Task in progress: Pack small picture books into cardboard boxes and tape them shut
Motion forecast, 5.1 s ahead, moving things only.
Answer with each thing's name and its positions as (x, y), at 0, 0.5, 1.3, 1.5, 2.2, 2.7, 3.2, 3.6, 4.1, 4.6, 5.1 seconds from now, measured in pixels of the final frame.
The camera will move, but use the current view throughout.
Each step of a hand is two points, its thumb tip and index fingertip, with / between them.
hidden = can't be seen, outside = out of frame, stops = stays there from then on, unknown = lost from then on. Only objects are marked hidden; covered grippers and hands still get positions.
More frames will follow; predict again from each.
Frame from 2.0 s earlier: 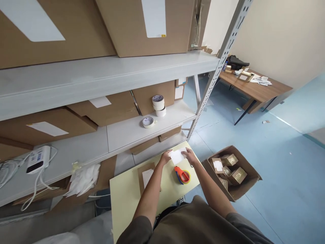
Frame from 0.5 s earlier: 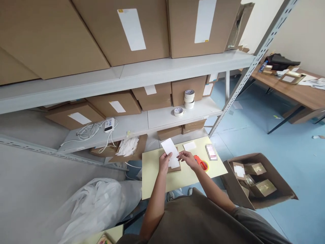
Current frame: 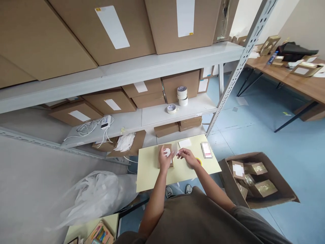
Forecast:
white adhesive label: (174, 150) (179, 158) (157, 156) (157, 156) (171, 159) (176, 158) (174, 157) (173, 157) (172, 160) (174, 160) (148, 154)
left hand: (174, 151)/(168, 147) (179, 157)/(181, 158) (154, 160)/(157, 156) (153, 160)/(156, 156) (168, 161)/(172, 155) (172, 161)/(176, 156) (171, 161)/(174, 156) (171, 161)/(174, 156) (171, 158)/(173, 156) (174, 160)/(176, 157) (141, 155)/(145, 154)
right hand: (178, 152)/(178, 155) (178, 158)/(179, 161) (153, 158)/(155, 161) (153, 158)/(154, 161) (170, 160)/(171, 160) (177, 160)/(177, 162) (174, 162)/(175, 163) (173, 161)/(174, 163) (174, 161)/(175, 161) (174, 161)/(177, 161) (173, 159)/(178, 162)

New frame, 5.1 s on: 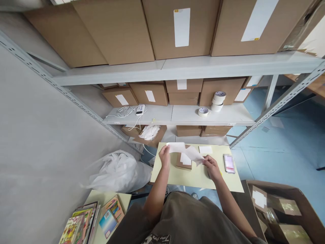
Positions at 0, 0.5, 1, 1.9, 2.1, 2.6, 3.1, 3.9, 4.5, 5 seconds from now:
white adhesive label: (176, 147) (144, 147) (134, 149) (175, 155) (180, 156) (181, 158) (183, 157) hidden hidden hidden
small brown cardboard box: (185, 159) (185, 159) (185, 159) (185, 159) (185, 159) (184, 155) (184, 157) (181, 149) (241, 179) (272, 188)
label backing paper: (195, 155) (165, 143) (156, 130) hidden hidden hidden hidden hidden hidden hidden
left hand: (170, 145)/(171, 146) (139, 149)/(143, 149) (130, 151)/(134, 152) (172, 157)/(170, 158) (175, 159)/(173, 158) (177, 160)/(175, 160) (183, 161)/(182, 153) (175, 154)/(176, 150) (249, 182)/(247, 175) (310, 198)/(296, 184)
right hand: (202, 160)/(205, 164) (164, 142)/(167, 142) (155, 129)/(158, 129) (177, 157)/(178, 159) (182, 160)/(183, 157) (185, 161)/(185, 159) (190, 169)/(189, 164) (181, 156)/(181, 156) (256, 194)/(255, 193) (322, 219)/(318, 220)

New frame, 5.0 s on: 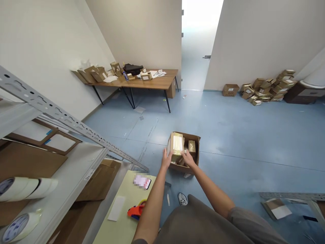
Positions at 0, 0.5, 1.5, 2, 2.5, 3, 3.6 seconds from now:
orange and blue tape dispenser: (136, 211) (136, 211) (136, 211) (136, 211) (144, 210) (152, 212) outside
left hand: (172, 151)/(166, 148) (160, 147)/(158, 146) outside outside outside outside outside
right hand: (181, 153)/(183, 151) (180, 148)/(180, 144) (104, 231)/(106, 213) (116, 239)/(115, 225) (146, 222)/(143, 217) (151, 220)/(152, 215) outside

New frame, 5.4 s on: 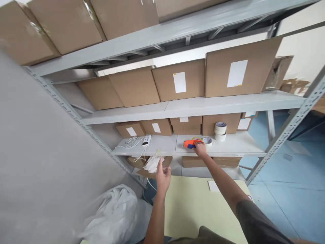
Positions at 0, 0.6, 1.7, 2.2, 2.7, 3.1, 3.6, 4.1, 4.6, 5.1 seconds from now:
small yellow and red picture book: hidden outside outside outside outside outside (138, 231) (202, 204) (183, 185) (175, 181)
right hand: (193, 148)/(193, 143) (182, 162)/(181, 154) outside outside outside outside (147, 234)/(149, 220) (210, 212)/(209, 200) (188, 198)/(186, 183) (182, 188)/(186, 177)

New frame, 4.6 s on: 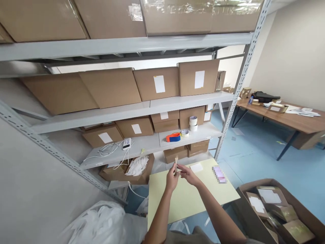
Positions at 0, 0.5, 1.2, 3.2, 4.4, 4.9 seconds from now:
orange and blue tape dispenser: (173, 137) (173, 137) (173, 137) (173, 137) (173, 136) (172, 149)
small yellow and red picture book: (176, 165) (170, 164) (168, 167) (156, 182) stops
left hand: (180, 171)/(176, 163) (165, 167)/(164, 161) (164, 171)/(165, 164) (156, 194)/(157, 187) (170, 162)/(169, 160) (157, 176)/(157, 173)
right hand: (181, 175)/(177, 165) (175, 169)/(176, 161) (173, 170)/(175, 166) (159, 186)/(161, 184) (175, 140)/(174, 138) (174, 154)/(172, 151)

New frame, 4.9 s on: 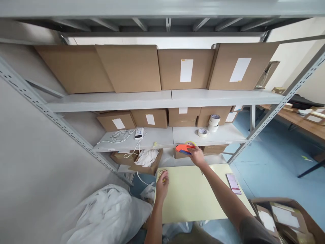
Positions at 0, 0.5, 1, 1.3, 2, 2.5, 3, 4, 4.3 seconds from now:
orange and blue tape dispenser: (186, 148) (208, 181) (227, 195) (230, 194) (230, 198) stops
white foam wrapping pouch: hidden hidden hidden hidden hidden hidden outside (89, 226) (103, 212)
left hand: (168, 176)/(168, 172) (174, 192)/(174, 188) (185, 196)/(182, 191) (186, 194)/(183, 188) (125, 235)/(121, 229) (95, 242)/(99, 231) outside (70, 230)/(73, 222) (83, 220)/(87, 213)
right hand: (188, 155)/(186, 151) (209, 189)/(208, 187) (230, 201)/(229, 197) (225, 196)/(223, 191) (156, 207)/(152, 197) (122, 220)/(119, 212) (89, 238)/(87, 232) (102, 206)/(104, 206) (119, 194)/(121, 193)

